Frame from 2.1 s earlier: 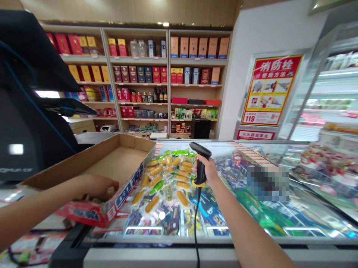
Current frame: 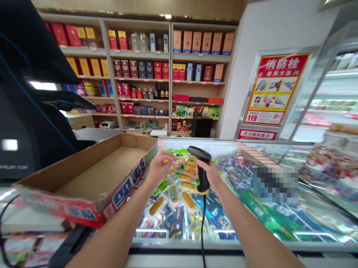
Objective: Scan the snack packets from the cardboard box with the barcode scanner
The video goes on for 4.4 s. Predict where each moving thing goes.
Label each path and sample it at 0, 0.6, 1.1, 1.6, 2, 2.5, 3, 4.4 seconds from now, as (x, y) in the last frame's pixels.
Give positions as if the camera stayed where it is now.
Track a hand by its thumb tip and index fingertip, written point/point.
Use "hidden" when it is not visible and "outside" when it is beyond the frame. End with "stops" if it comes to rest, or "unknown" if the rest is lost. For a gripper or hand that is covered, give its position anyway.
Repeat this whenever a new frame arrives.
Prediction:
black barcode scanner: (202, 165) (205, 169) (204, 171) (209, 161) (210, 159) (211, 159) (210, 159) (196, 171)
clear-wrapped yellow snack packet: (167, 159) (176, 162) (176, 163) (180, 158) (179, 155) hidden hidden hidden
left hand: (176, 162)/(173, 160) (182, 174)/(179, 174) (181, 173)/(183, 176) (178, 161)/(184, 165) (172, 156)/(179, 158) unknown
right hand: (196, 160)/(196, 166) (198, 167)/(197, 170) (196, 168)/(198, 174) (203, 156)/(202, 160) (206, 154)/(204, 158) (207, 153)/(206, 157) (206, 153)/(205, 158) (190, 169)/(189, 172)

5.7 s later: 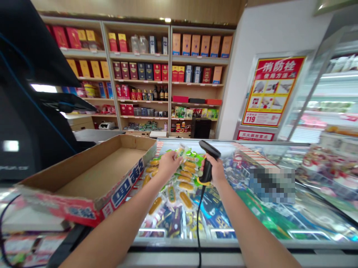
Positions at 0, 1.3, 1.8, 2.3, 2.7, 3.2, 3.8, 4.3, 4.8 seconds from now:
black barcode scanner: (209, 159) (210, 158) (207, 160) (200, 164) (195, 168) (194, 171) (192, 171) (192, 170) (202, 163)
clear-wrapped yellow snack packet: hidden hidden (156, 148) (163, 154) (162, 157) (167, 159) (169, 158) (168, 158) (156, 159)
right hand: (205, 154)/(204, 157) (207, 153)/(205, 156) (202, 155)/(201, 160) (194, 161)/(193, 167) (189, 166)/(188, 170) (189, 170)/(186, 170) (186, 169)/(186, 175) (186, 169)/(186, 175) (197, 158)/(197, 164)

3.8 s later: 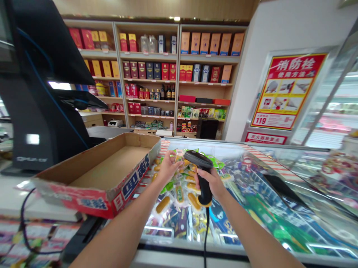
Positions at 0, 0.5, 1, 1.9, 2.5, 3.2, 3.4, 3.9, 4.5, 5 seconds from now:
black barcode scanner: (202, 172) (202, 171) (212, 164) (209, 165) (218, 169) (222, 169) (225, 170) (221, 170) (221, 171) (213, 165)
shallow red cardboard box: (105, 173) (105, 173) (105, 173) (107, 157) (110, 163) stops
clear-wrapped yellow snack packet: (177, 157) (177, 157) (164, 157) hidden hidden hidden hidden hidden hidden hidden
pile of yellow and green snack packets: (180, 181) (180, 181) (180, 181) (180, 181) (179, 177) (188, 173) (191, 172) (191, 172) (194, 170) (190, 166)
left hand: (185, 161)/(175, 156) (183, 159)/(175, 155) (164, 154)/(163, 156) (127, 174)/(131, 174) (165, 155)/(164, 152) (182, 150)/(178, 150) (179, 186)/(175, 161) (174, 190)/(170, 173) (170, 167)/(172, 169) (177, 172)/(177, 166)
right hand: (196, 170)/(195, 176) (196, 169)/(195, 176) (207, 159)/(206, 165) (204, 161)/(204, 172) (215, 165)/(213, 169) (219, 166)/(217, 170) (221, 166)/(219, 170) (217, 167)/(216, 174) (217, 167)/(216, 173) (208, 160)/(206, 167)

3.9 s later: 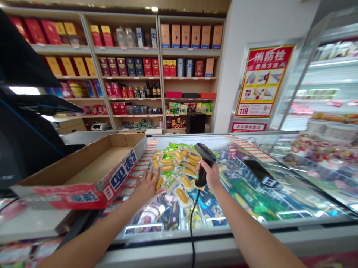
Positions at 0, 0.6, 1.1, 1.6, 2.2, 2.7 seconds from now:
black barcode scanner: (204, 162) (204, 162) (195, 158) (187, 164) (182, 171) (182, 172)
clear-wrapped yellow snack packet: hidden hidden (164, 165) (155, 155) (155, 155) (156, 159)
left hand: (163, 187)/(159, 171) (157, 166)/(159, 167) (165, 169)/(165, 163) (160, 156)/(159, 158) (157, 155)/(153, 149) (158, 156)/(156, 149)
right hand: (200, 160)/(199, 166) (200, 160)/(200, 165) (190, 154)/(190, 160) (181, 162)/(182, 166) (176, 174)/(178, 176) (176, 173)/(178, 176)

